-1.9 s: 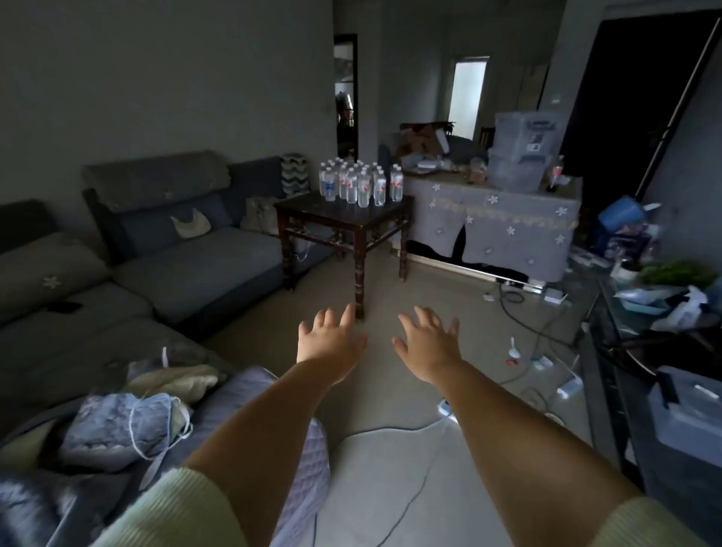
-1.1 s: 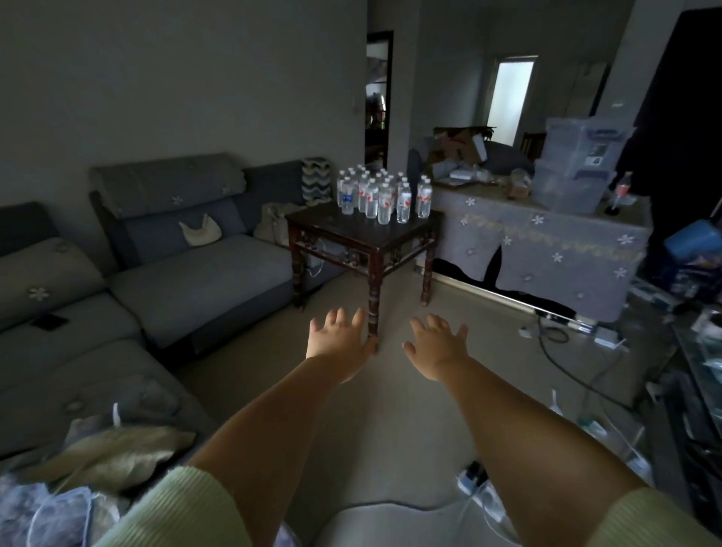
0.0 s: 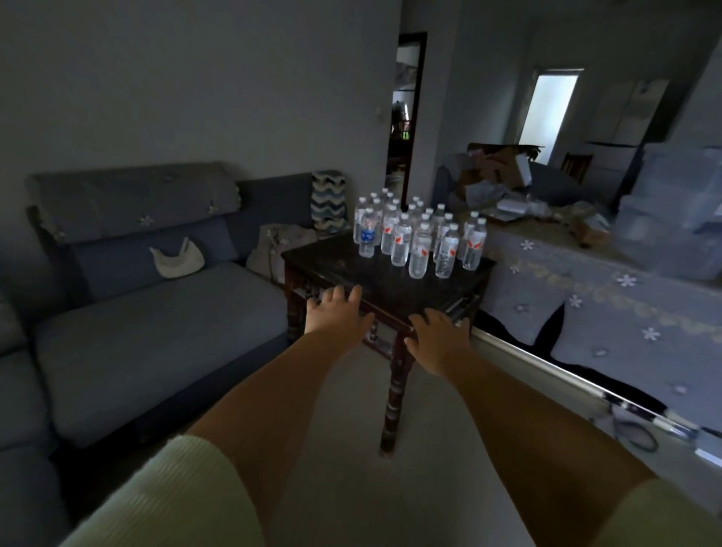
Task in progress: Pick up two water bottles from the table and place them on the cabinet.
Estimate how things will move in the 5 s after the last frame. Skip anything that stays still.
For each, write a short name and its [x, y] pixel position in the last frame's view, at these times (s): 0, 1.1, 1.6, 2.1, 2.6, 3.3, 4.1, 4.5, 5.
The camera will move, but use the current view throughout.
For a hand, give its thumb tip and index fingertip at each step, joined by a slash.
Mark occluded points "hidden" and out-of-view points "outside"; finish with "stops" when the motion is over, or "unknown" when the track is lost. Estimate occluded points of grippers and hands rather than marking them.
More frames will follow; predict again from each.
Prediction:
clear water bottle with red label: [420, 253] [420, 253] [420, 253] [427, 252] [418, 257] [471, 273] outside outside hidden
clear water bottle with red label: [447, 253] [447, 253] [447, 253] [448, 250] [450, 258] [494, 301] outside hidden hidden
left hand: [372, 311]/[356, 281] [392, 249]/[391, 240] [423, 255]/[416, 248] [431, 255]/[423, 251] [425, 256]/[424, 255] [468, 280]/[475, 279] outside outside unknown
right hand: [407, 334]/[412, 314] [421, 264]/[429, 261] [440, 261]/[461, 257] [436, 251]/[452, 250] [440, 259]/[456, 260] [479, 297]/[506, 308] outside unknown

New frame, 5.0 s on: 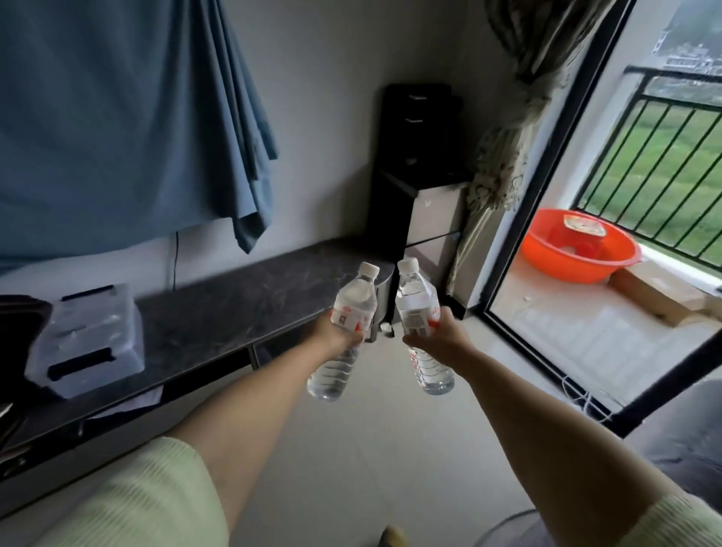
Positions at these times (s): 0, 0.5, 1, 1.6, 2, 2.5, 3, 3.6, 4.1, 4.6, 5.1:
clear water bottle with red label: [345, 332] [361, 247] [341, 208] [346, 213] [341, 218] [345, 222] [347, 215] [347, 215] hidden hidden hidden
clear water bottle with red label: [423, 327] [421, 243] [388, 210] [375, 209] [358, 221] [361, 226] [359, 216] [359, 216] hidden hidden hidden
left hand: [364, 340]/[357, 332] [375, 249]/[365, 247] [353, 209]/[341, 212] [354, 215]/[347, 215] [349, 221]/[338, 219] [352, 225]/[348, 221] [350, 192]/[333, 189] [324, 154]/[311, 145] [308, 173]/[288, 169] [329, 243]/[304, 249] [455, 413]/[460, 473]
right hand: [405, 338]/[428, 321] [408, 248]/[424, 241] [377, 213]/[390, 210] [368, 213]/[374, 210] [352, 224]/[358, 221] [352, 230]/[359, 226] [350, 194]/[362, 188] [337, 159]/[333, 157] [312, 173]/[301, 171] [317, 234]/[295, 238] [397, 389]/[373, 414]

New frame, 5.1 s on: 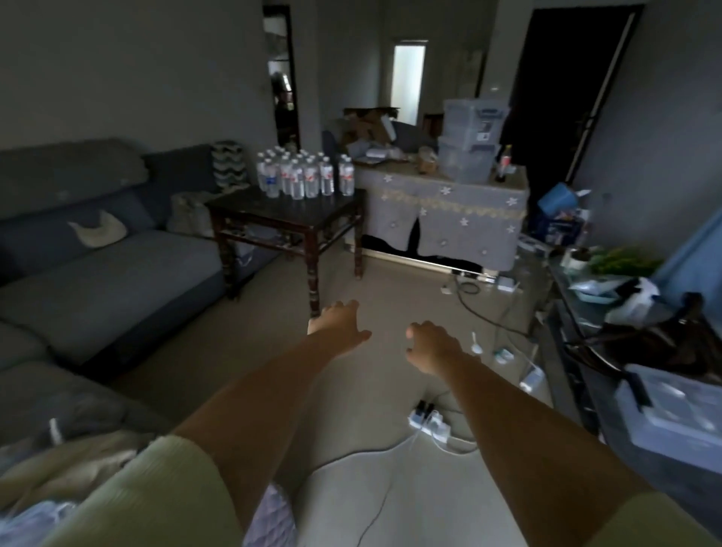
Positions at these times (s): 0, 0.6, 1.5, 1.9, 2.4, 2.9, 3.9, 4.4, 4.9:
clear water bottle with blue label: [271, 179] [271, 179] [271, 179] [271, 179] [271, 179] [271, 179] [268, 181] [272, 184] [292, 176]
clear water bottle with red label: [297, 180] [297, 180] [297, 180] [297, 180] [297, 180] [297, 180] [295, 185] [294, 188] [310, 187]
left hand: [370, 331]/[356, 308] [326, 269]/[319, 257] [275, 214]/[270, 208] [272, 195]/[265, 191] [270, 189]/[264, 186] [260, 181]/[256, 180] [274, 181]/[265, 181] [274, 183]/[272, 184] [292, 179]/[295, 175]
right hand: [408, 346]/[409, 330] [355, 271]/[354, 266] [302, 222]/[305, 220] [298, 201]/[300, 200] [293, 195]/[296, 195] [280, 187]/[286, 186] [287, 187]/[299, 185] [287, 190]/[297, 189] [303, 188]/[312, 189]

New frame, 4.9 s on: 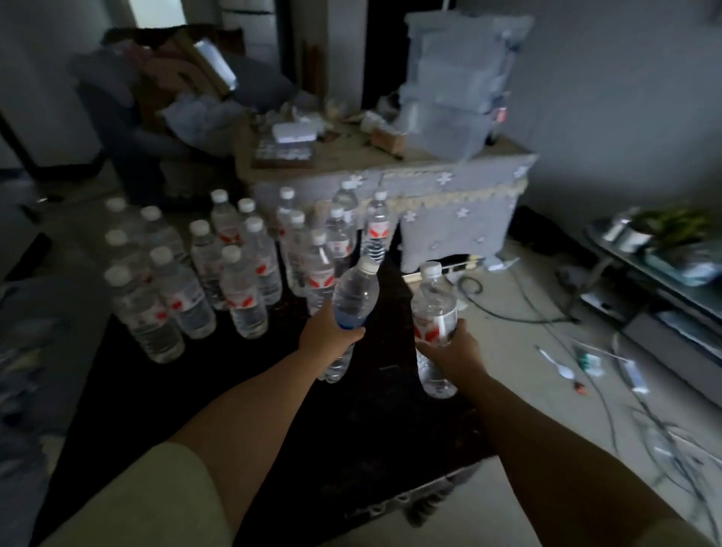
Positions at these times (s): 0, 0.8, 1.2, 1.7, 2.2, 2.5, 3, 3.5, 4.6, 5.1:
clear water bottle with blue label: [349, 316] outside outside outside outside outside outside outside outside outside
clear water bottle with red label: [434, 329] outside outside outside hidden hidden hidden hidden hidden outside
left hand: [365, 331]/[346, 305] outside outside outside outside outside outside outside outside outside
right hand: [416, 344]/[441, 332] outside outside outside unknown

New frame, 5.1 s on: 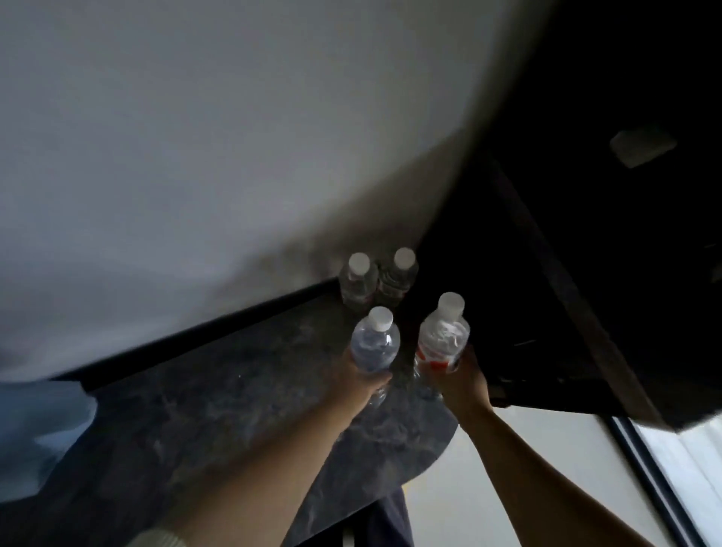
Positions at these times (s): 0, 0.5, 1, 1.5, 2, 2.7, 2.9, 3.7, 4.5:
clear water bottle with blue label: [373, 352] [384, 317] [386, 313] [386, 313] [386, 313] [386, 313] [386, 313] hidden hidden
clear water bottle with red label: [439, 345] [425, 307] [421, 303] [421, 303] [421, 303] [421, 303] [421, 303] hidden hidden
left hand: [391, 376]/[372, 345] [401, 316]/[376, 299] [400, 327]/[370, 307] [374, 279]/[364, 241] [351, 227]/[350, 178] [280, 384]/[259, 326] outside/[95, 503] unknown
right hand: [417, 362]/[443, 343] [401, 317]/[423, 301] [409, 337]/[445, 307] [430, 302]/[467, 252] [441, 253]/[460, 197] [413, 297]/[391, 252] [295, 434]/[280, 359] unknown

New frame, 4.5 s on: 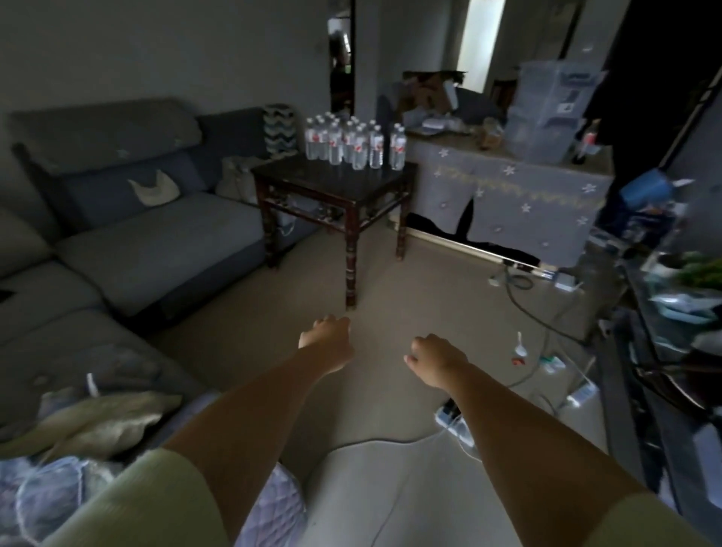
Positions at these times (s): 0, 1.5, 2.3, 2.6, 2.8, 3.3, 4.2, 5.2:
clear water bottle with red label: [335, 144] [335, 144] [335, 144] [335, 144] [335, 144] [335, 144] [336, 146] [358, 164]
clear water bottle with red label: [359, 148] [359, 148] [359, 148] [359, 148] [359, 148] [359, 148] [358, 149] [374, 164]
left hand: [342, 345]/[348, 326] [305, 203]/[303, 197] [280, 169]/[281, 170] [301, 172]/[301, 172] [312, 164]/[312, 163] [326, 154]/[325, 154] [341, 148]/[335, 147] [361, 165]/[361, 165]
right hand: [406, 351]/[419, 349] [333, 207]/[340, 210] [303, 177]/[309, 180] [318, 176]/[324, 180] [332, 172]/[339, 176] [347, 162]/[352, 165] [352, 156]/[364, 156] [369, 171]/[382, 173]

